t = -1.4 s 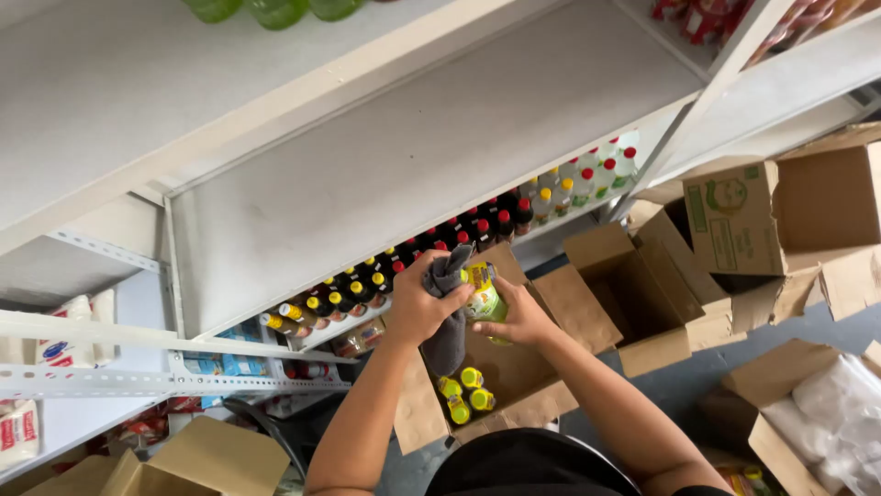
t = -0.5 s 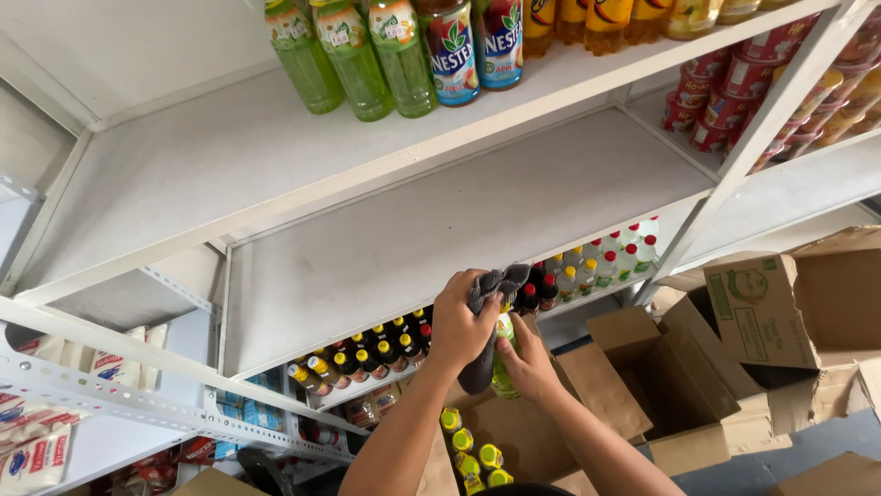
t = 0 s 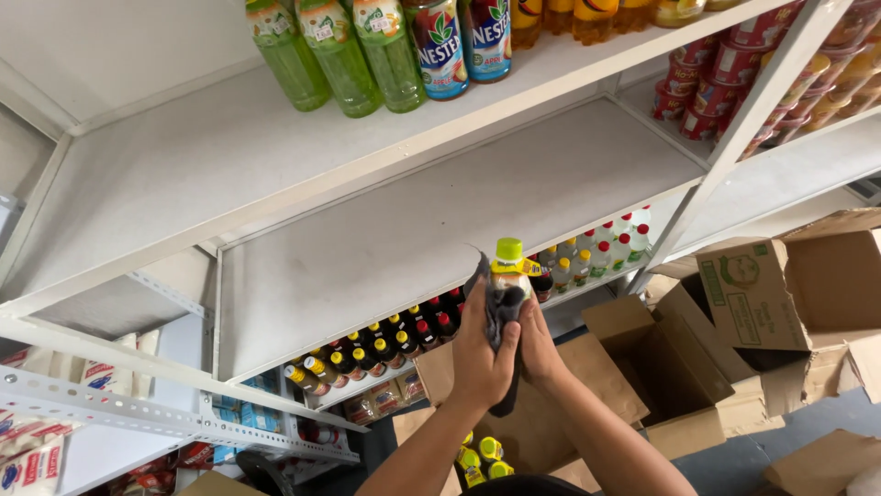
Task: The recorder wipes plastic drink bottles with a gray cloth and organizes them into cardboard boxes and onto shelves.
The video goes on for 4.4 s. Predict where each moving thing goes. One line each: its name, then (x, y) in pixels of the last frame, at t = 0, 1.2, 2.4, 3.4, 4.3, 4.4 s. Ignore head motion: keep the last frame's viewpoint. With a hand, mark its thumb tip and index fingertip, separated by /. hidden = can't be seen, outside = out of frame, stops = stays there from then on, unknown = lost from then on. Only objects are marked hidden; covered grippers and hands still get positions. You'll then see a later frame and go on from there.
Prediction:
gray cloth: (500, 324) (473, 321) (494, 318) (484, 350) (481, 307) (480, 305)
green drink bottle with lime cap: (509, 292) (509, 297) (522, 292) (496, 302) (504, 312) (502, 319)
left hand: (515, 322)/(484, 280) (481, 326)/(452, 283) (507, 332)/(473, 275) (493, 333)/(490, 322) (479, 290)/(482, 276) (475, 287)/(478, 274)
right hand: (530, 299)/(512, 275) (544, 296)/(492, 288) (539, 304)/(496, 295) (524, 305)/(498, 309) (534, 322)/(489, 316) (537, 318)/(477, 337)

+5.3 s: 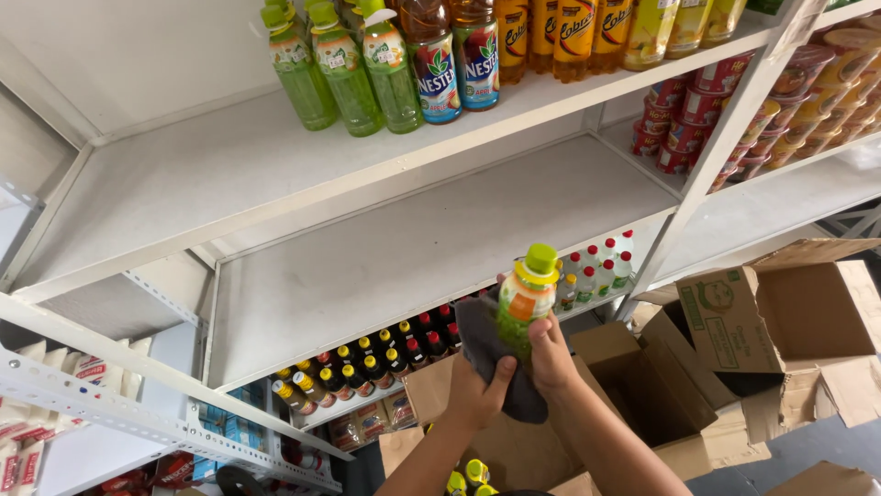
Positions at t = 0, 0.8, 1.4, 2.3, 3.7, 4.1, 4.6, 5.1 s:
gray cloth: (493, 355) (468, 356) (439, 322) (423, 287) (326, 187) (325, 169) (331, 168) (333, 165)
green drink bottle with lime cap: (524, 300) (510, 311) (508, 306) (448, 245) (308, 97) (306, 86) (308, 81) (311, 80)
left hand: (513, 359)/(504, 334) (466, 330)/(473, 320) (461, 329)/(454, 325) (453, 301)/(425, 279) (327, 156)/(293, 138) (326, 148)/(296, 134) (328, 145)/(301, 132) (330, 143)/(303, 128)
right hand: (545, 325)/(507, 285) (508, 338)/(526, 294) (500, 329)/(526, 297) (453, 275)/(463, 229) (326, 130)/(337, 92) (330, 138)/(336, 103) (337, 141)/(339, 106) (341, 136)/(338, 110)

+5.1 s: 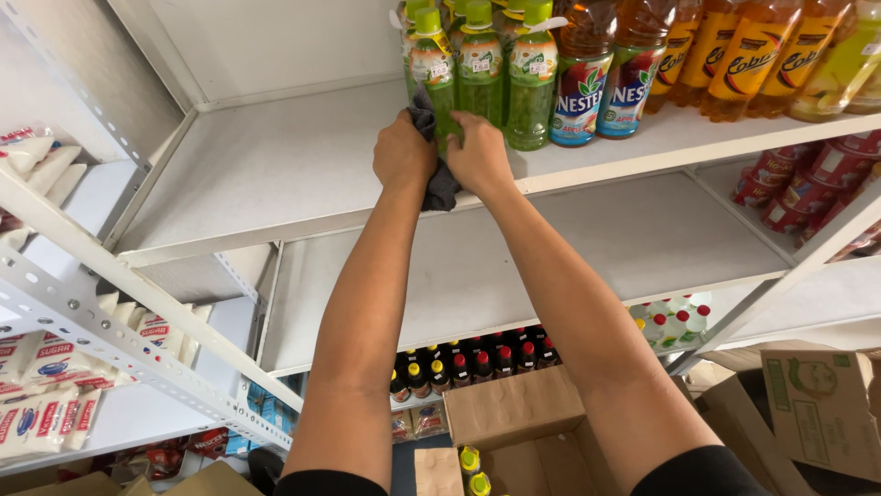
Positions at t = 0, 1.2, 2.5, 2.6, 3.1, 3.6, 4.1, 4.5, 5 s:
gray cloth: (435, 165) (499, 476) (531, 493) (534, 479) (549, 419) (517, 390) (554, 435) (563, 448) (552, 437)
green drink bottle with lime cap: (434, 77) hidden hidden hidden hidden hidden (511, 151) stops
green drink bottle with lime cap: outside outside (557, 483) (560, 483) (568, 453) (559, 457) (560, 386) (542, 390) (535, 405)
left hand: (437, 143)/(413, 123) (503, 463)/(492, 442) (539, 485)/(523, 468) (544, 473)/(531, 458) (570, 431)/(548, 403) (503, 367)/(509, 352) (574, 462)/(558, 416) (579, 457)/(563, 423) (551, 396)/(539, 373)
right hand: (451, 138)/(453, 111) (562, 453)/(559, 449) outside/(566, 459) outside/(561, 452) (551, 479)/(557, 431) (579, 472)/(535, 446) (589, 401)/(543, 393) (568, 408)/(556, 389) (556, 435)/(551, 403)

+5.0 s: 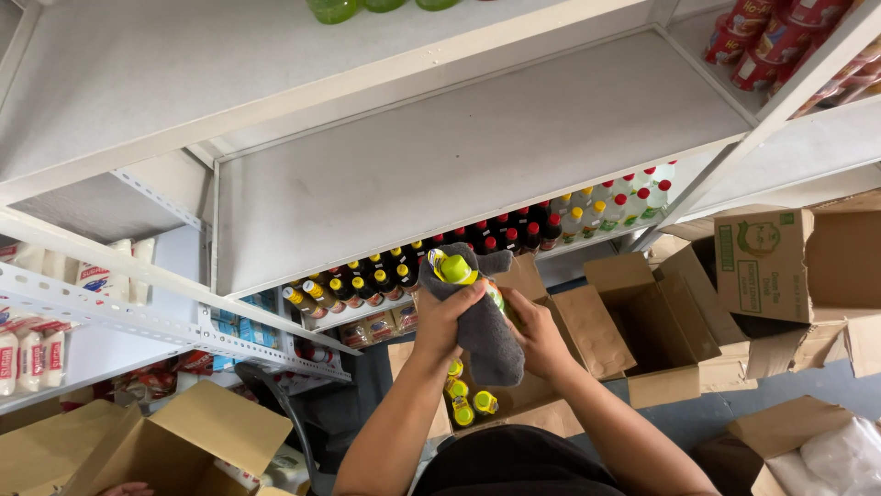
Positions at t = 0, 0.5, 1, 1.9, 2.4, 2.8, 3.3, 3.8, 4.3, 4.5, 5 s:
gray cloth: (482, 320) (480, 321) (500, 315) (505, 318) (499, 317) (505, 317) (514, 312) (522, 292) (532, 295) (530, 291) (523, 329)
green drink bottle with lime cap: (471, 292) (481, 307) (515, 253) (543, 247) (511, 249) (526, 244) (531, 246) (534, 254) (541, 254) (534, 260) (567, 259)
left hand: (479, 284)/(470, 263) (479, 285)/(478, 265) (524, 324)/(502, 293) (537, 335)/(513, 309) (516, 308)/(503, 285) (512, 292)/(503, 271) (521, 294)/(508, 270) (546, 297)/(510, 241) (558, 324)/(538, 267) (554, 303)/(539, 253) (557, 346)/(525, 298)
right hand: (493, 317)/(491, 288) (511, 302)/(479, 309) (536, 264)/(517, 243) (575, 250)/(521, 241) (543, 247)/(520, 230) (525, 269)/(523, 229) (543, 261)/(526, 230) (541, 275)/(522, 252) (551, 274)/(528, 258) (543, 281)/(524, 261) (608, 256)/(557, 235)

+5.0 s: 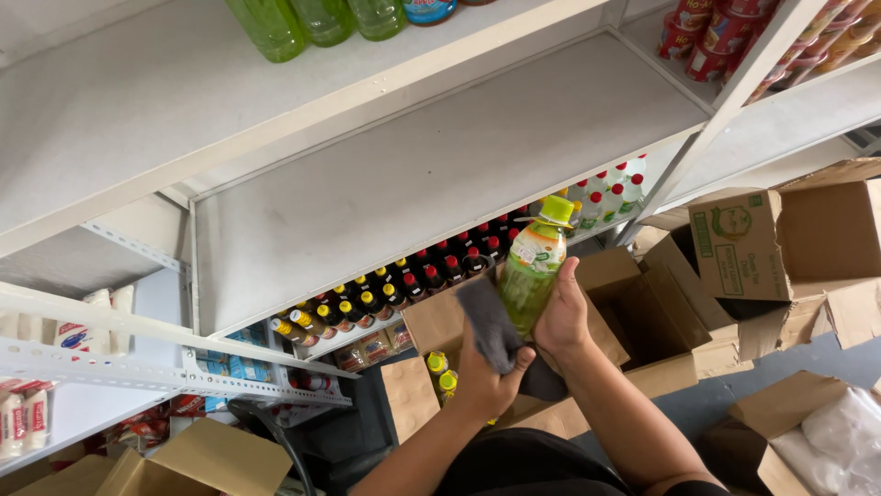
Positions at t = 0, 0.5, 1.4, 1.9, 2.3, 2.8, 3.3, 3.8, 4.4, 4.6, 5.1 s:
gray cloth: (501, 338) (490, 334) (482, 333) (494, 328) (496, 311) (479, 346) (469, 334) (402, 254) (312, 92) (325, 100) (341, 101)
green drink bottle with lime cap: (533, 265) (524, 262) (523, 271) (508, 282) (525, 270) (518, 273) (487, 278) (426, 194) outside outside outside
left hand: (535, 351)/(501, 306) (512, 327)/(497, 305) (518, 342)/(464, 304) (519, 332)/(489, 287) (526, 324)/(492, 267) (474, 316)/(483, 286) (461, 304)/(457, 274) (421, 254)/(391, 241) (336, 59)/(287, 39) (336, 61)/(296, 39) (348, 58)/(307, 35)
right hand: (575, 257)/(525, 241) (566, 269)/(516, 246) (544, 275)/(521, 252) (550, 285)/(500, 251) (561, 271)/(512, 251) (577, 259)/(508, 243) (474, 322)/(479, 257) (400, 245)/(435, 172) (291, 27)/outside (311, 31)/outside (353, 33)/outside

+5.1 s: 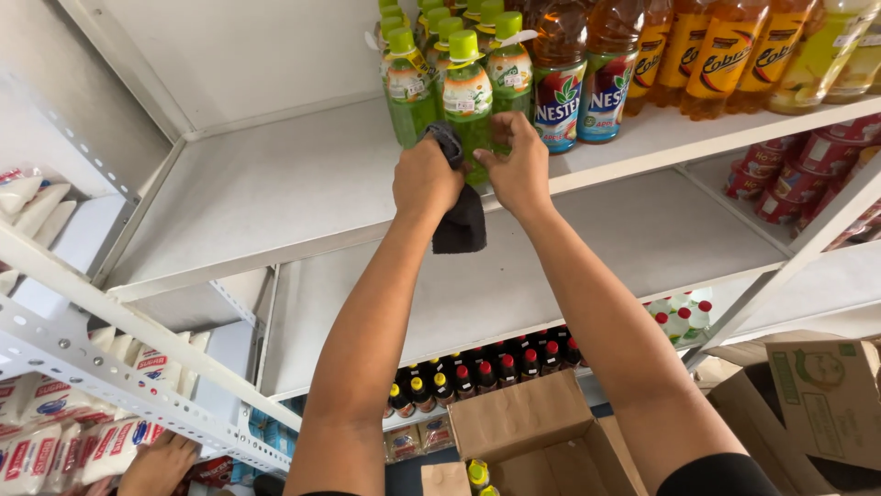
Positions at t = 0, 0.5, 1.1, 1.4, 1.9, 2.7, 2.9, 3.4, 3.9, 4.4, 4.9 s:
gray cloth: (457, 200) (455, 198) (448, 197) (449, 183) (501, 390) (541, 469) (552, 455) (566, 439) (571, 430) (578, 419) (569, 424)
green drink bottle with lime cap: (467, 107) (466, 104) (464, 105) (473, 132) hidden hidden hidden hidden hidden hidden hidden
left hand: (470, 169)/(441, 151) (465, 166)/(438, 151) (463, 161)/(436, 154) (476, 183)/(453, 171) (508, 390)/(498, 373) (532, 453)/(527, 428) (546, 454)/(547, 433) (588, 440)/(556, 401) (585, 478)/(575, 455) (592, 488)/(590, 475) (597, 485)/(592, 466)
right hand: (477, 152)/(494, 120) (472, 151)/(495, 125) (481, 142)/(496, 113) (517, 176)/(552, 144) (552, 406)/(541, 403) (554, 443)/(588, 416) (554, 449)/(561, 415) (601, 425)/(565, 423) (603, 425)/(583, 422) (606, 429)/(581, 426) (596, 428)/(570, 427)

